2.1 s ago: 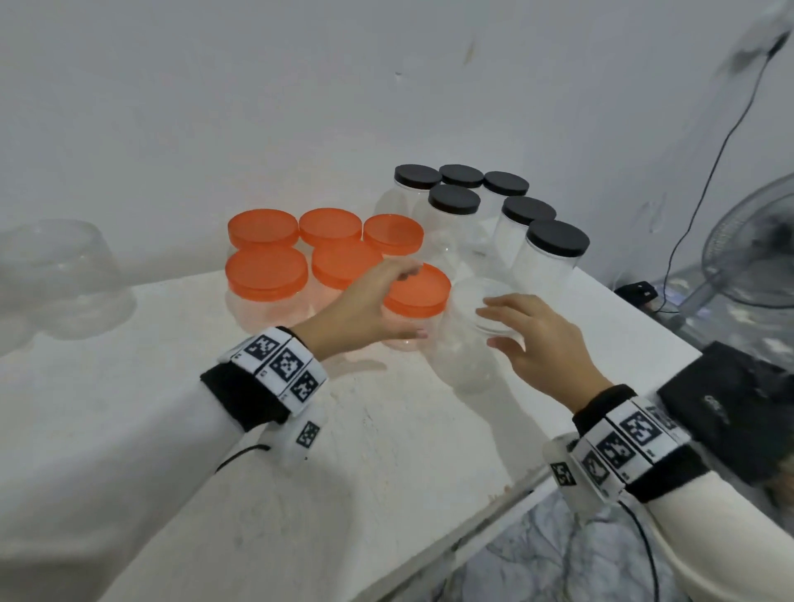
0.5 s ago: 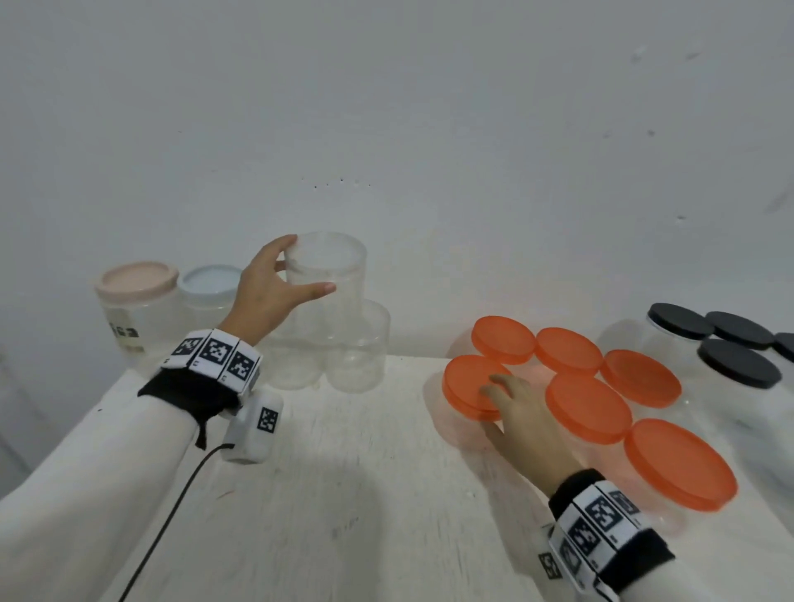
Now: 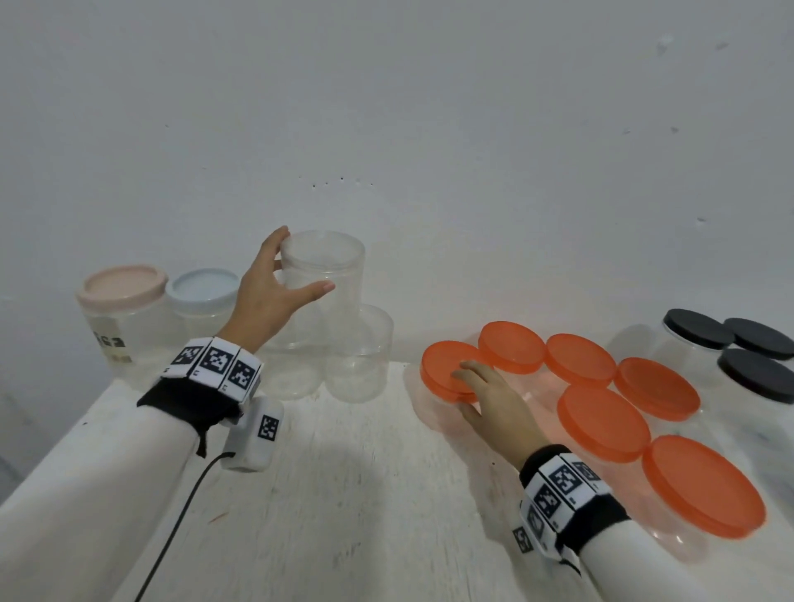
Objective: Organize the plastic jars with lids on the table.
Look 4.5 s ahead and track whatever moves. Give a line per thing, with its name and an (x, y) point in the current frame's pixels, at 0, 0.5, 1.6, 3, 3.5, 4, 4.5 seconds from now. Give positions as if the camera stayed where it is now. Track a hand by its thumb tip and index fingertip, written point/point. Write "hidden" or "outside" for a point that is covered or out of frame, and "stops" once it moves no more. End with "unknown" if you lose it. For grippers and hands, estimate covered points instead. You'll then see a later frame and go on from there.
orange-lidded jar: (454, 385) (430, 364) (425, 359) (437, 369) stops
orange-lidded jar: (510, 356) (510, 356) (496, 359) (491, 370) stops
orange-lidded jar: (597, 436) (597, 436) (597, 436) (597, 438) (587, 435) (528, 395) (441, 326)
orange-lidded jar: (690, 499) (690, 499) (690, 499) (679, 495) (693, 502) (631, 492) (579, 418)
left hand: (331, 279)/(287, 226) (327, 277)/(271, 222) (434, 382)/(439, 340) (594, 449)/(594, 388) (617, 473)/(603, 415) (562, 435)/(540, 368) (460, 352)/(445, 302)
right hand: (461, 398)/(450, 370) (436, 376)/(429, 351) (494, 367)/(489, 342) (654, 481)/(660, 432) (691, 547)/(669, 445) (637, 543)/(604, 435) (576, 459)/(565, 369)

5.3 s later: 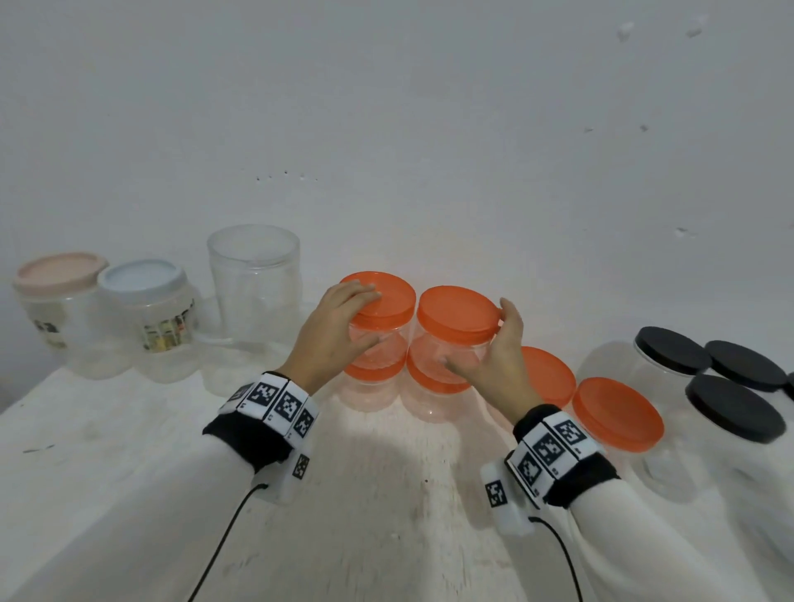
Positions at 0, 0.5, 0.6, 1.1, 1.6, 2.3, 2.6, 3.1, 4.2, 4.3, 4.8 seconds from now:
orange-lidded jar: (543, 387) (543, 387) (543, 387) (543, 387) (518, 385) (506, 385) stops
orange-lidded jar: (612, 426) (612, 426) (612, 426) (612, 426) (612, 426) (612, 426) (608, 427) (575, 467) (530, 348) (531, 348) (527, 339)
right hand: (440, 357)/(500, 300) (431, 383)/(473, 330) (432, 389)/(474, 332) (453, 385)/(491, 325) (521, 399)/(525, 362) (516, 404)/(531, 355) (569, 441)/(591, 391) (564, 496)/(554, 424) (516, 376)/(567, 329) (516, 384)/(561, 345) (509, 375)/(556, 345)

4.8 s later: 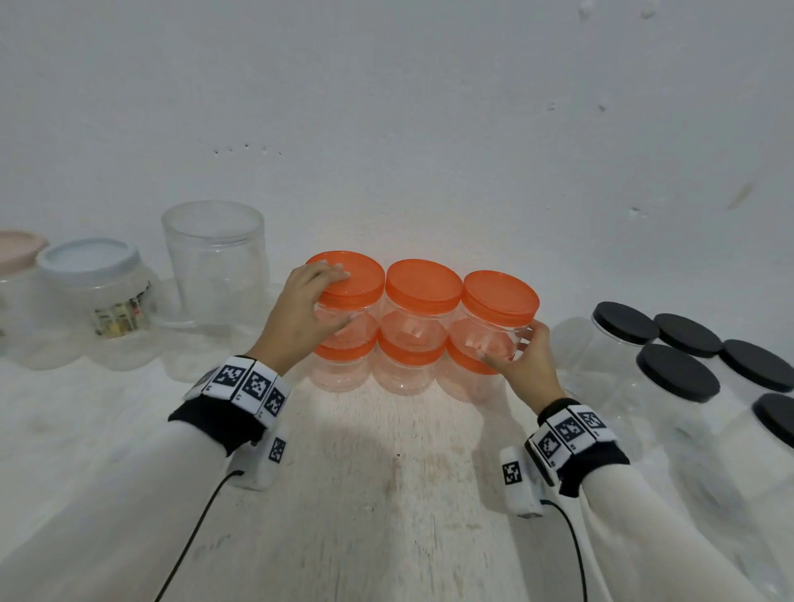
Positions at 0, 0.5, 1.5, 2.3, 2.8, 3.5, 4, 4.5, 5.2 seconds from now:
tall black-lidded jar: (658, 408) (658, 408) (664, 409) (536, 415) (490, 408) (492, 408) (491, 409) (491, 408) (543, 409)
tall black-lidded jar: outside outside outside (775, 513) (643, 403) (621, 372) (674, 373) stops
tall black-lidded jar: (610, 354) (610, 354) (610, 354) (610, 354) (610, 354) (610, 354) (618, 358) (611, 362) (687, 386)
left hand: (355, 312)/(349, 271) (365, 290)/(352, 263) (700, 413)/(667, 353) (562, 414)/(539, 362) (515, 411)/(487, 357) (516, 412)/(493, 359) (517, 412)/(489, 357) (516, 412)/(487, 356) (571, 413)/(544, 358)
right hand: (477, 350)/(520, 320) (552, 418)/(563, 392) outside (685, 500)/(683, 439) (579, 384)/(572, 336) (557, 354)/(552, 319) (609, 342)/(616, 308) (601, 338)/(602, 322) (651, 378)/(659, 338)

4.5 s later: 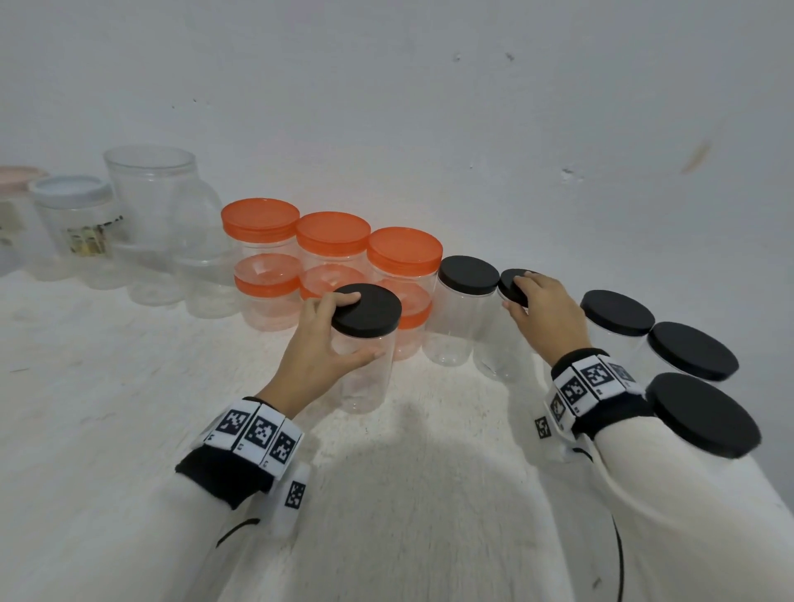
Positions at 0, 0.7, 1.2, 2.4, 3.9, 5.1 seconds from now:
tall black-lidded jar: (365, 348) (418, 357) (455, 355) (457, 350) stops
tall black-lidded jar: (507, 324) (523, 330) (551, 306) stops
tall black-lidded jar: (685, 437) (685, 437) (658, 445) (516, 368) stops
tall black-lidded jar: (605, 340) (605, 340) (605, 340) (605, 340) (587, 334) (657, 341)
tall black-lidded jar: (679, 366) (679, 366) (679, 366) (679, 366) (679, 366) (644, 356)
left hand: (379, 351)/(358, 293) (434, 360)/(419, 303) (470, 353)/(461, 301) (465, 364)/(469, 301) (507, 354)/(512, 322) (507, 355)/(512, 321)
right hand: (509, 301)/(519, 288) (530, 337)/(552, 299) (647, 412)/(674, 388) (520, 370)/(527, 315) (577, 315)/(589, 291) (647, 346)/(652, 308)

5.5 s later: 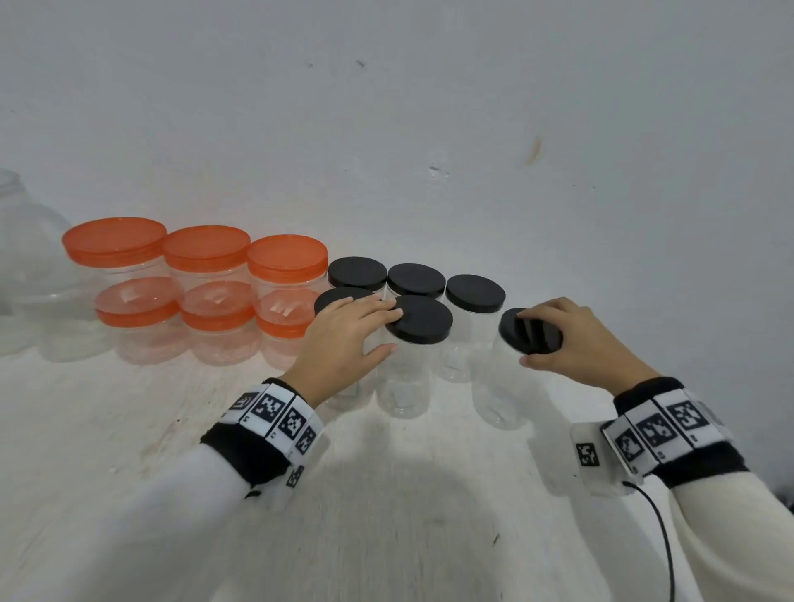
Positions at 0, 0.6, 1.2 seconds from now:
tall black-lidded jar: (516, 367) (470, 362) (472, 362)
left hand: (397, 343)/(398, 313) (394, 338)/(398, 315) (370, 345)/(360, 309)
right hand: (521, 360)/(514, 317) (479, 359)/(479, 324) (471, 364)/(475, 311)

